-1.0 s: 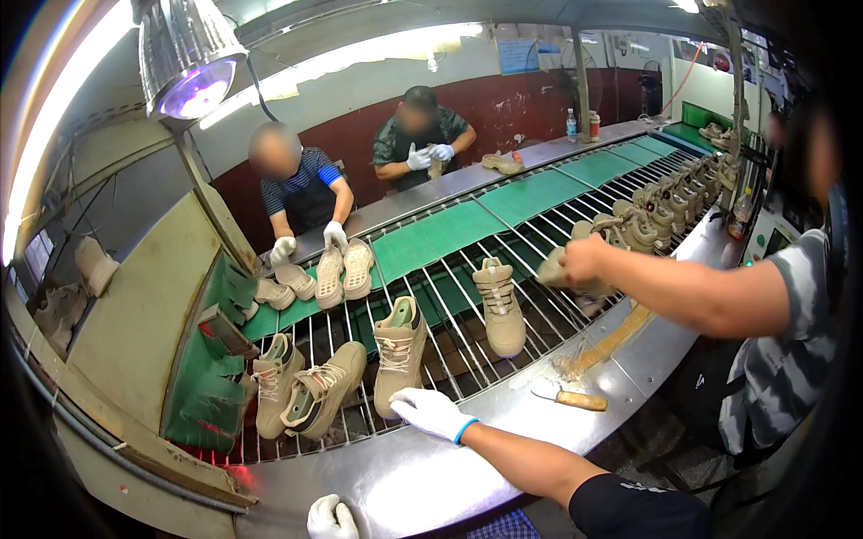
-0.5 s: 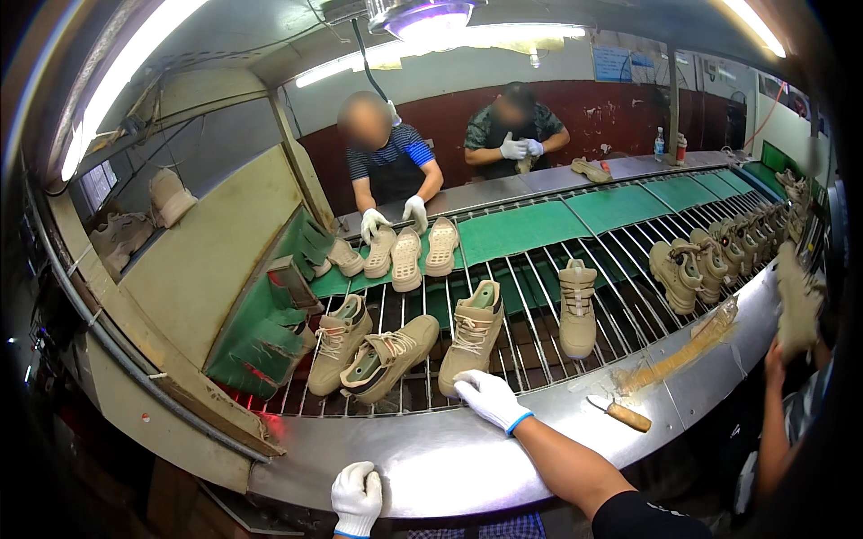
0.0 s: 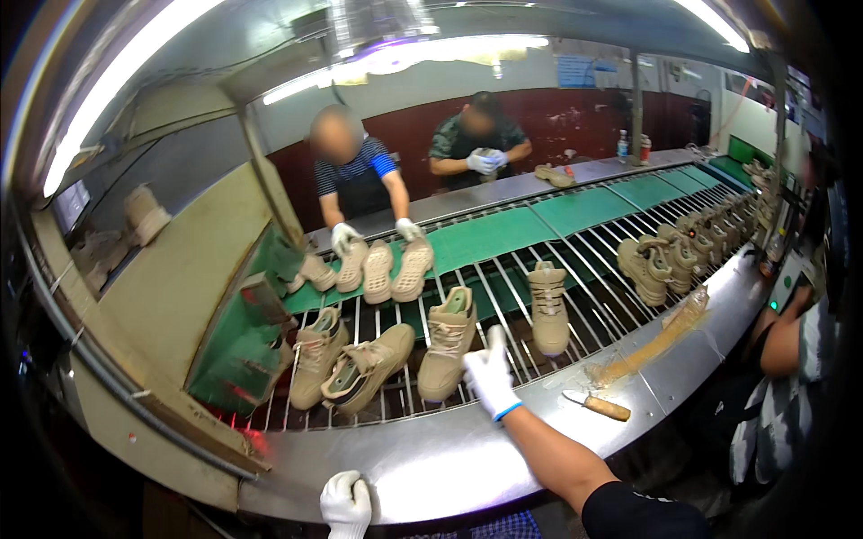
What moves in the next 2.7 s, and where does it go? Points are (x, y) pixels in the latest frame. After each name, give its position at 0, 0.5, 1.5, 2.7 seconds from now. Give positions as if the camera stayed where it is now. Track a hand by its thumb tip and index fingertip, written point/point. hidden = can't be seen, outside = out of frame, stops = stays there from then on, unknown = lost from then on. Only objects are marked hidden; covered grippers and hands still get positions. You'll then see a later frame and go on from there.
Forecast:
beige rubber shoe sole: (378, 271) (378, 271) (422, 283) (392, 381)
left hand: (362, 481)/(359, 476) (407, 400)/(401, 382) (444, 328)/(434, 316) (306, 307)/(308, 305)
right hand: (470, 358)/(499, 332) (461, 354)/(479, 340) (466, 337)/(477, 327) (399, 385)/(406, 348)

